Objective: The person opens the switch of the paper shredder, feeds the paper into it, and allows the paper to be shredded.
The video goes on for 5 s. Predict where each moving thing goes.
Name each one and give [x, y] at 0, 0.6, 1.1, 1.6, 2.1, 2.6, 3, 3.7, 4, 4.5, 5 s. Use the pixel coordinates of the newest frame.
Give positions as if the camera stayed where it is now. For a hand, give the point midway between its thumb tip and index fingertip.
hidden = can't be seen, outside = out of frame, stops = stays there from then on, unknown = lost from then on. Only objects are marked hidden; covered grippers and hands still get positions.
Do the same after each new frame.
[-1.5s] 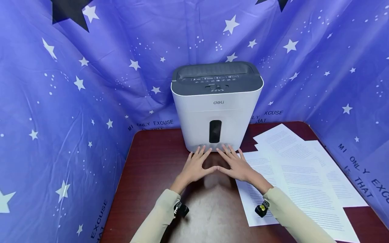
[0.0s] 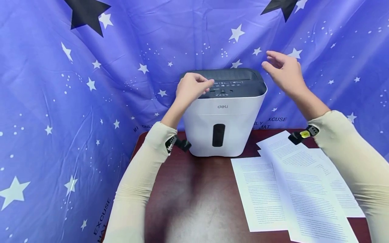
left hand: [217, 82] [223, 86] [225, 84] [224, 83] [228, 88] [224, 83] [225, 79] [225, 80] [223, 80] [223, 85] [220, 82]
right hand: [270, 56] [264, 72] [264, 81] [267, 82] stops

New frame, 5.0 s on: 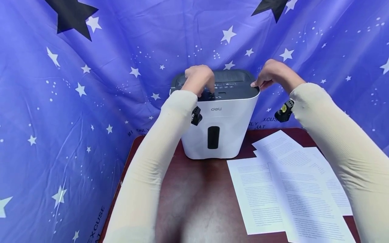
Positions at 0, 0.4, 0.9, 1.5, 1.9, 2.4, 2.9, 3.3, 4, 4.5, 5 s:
left hand: [212, 84] [212, 83] [215, 90] [238, 101] [258, 130] [271, 155] [270, 169] [273, 176] [278, 178] [276, 178] [275, 184]
right hand: [259, 85] [260, 85] [261, 84] [267, 76] [292, 92] [311, 130] [319, 160] [326, 176] [326, 188] [330, 188] [326, 185]

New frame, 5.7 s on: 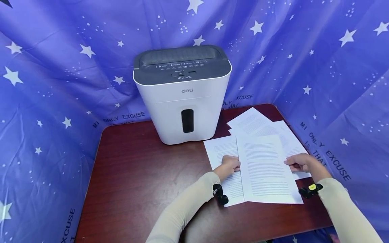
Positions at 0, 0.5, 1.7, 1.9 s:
printed white paper sheet: [265, 167] [263, 167] [273, 96] [268, 74]
right hand: [291, 164] [287, 163] [312, 94] [312, 71]

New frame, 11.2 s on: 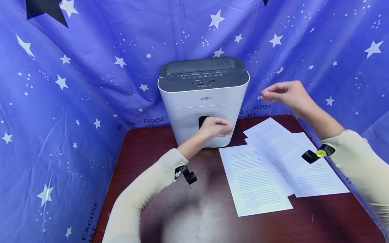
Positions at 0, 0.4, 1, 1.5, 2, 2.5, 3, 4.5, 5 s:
printed white paper sheet: [252, 177] [252, 177] [252, 177] [252, 177] [251, 177] [248, 177] [250, 177] [258, 158] [259, 139]
left hand: [238, 126] [233, 146] [227, 156] [228, 159] [227, 159] [229, 161] [228, 167] [238, 153] [238, 135]
right hand: [267, 94] [269, 126] [270, 154] [272, 162] [270, 163] [270, 164] [269, 164] [285, 153] [291, 136]

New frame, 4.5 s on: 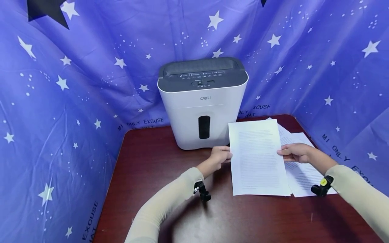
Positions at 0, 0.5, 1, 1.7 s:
printed white paper sheet: [257, 157] [258, 138] [257, 122] hidden
left hand: [238, 153] [237, 135] [234, 123] unknown
right hand: [283, 152] [290, 135] [291, 120] unknown

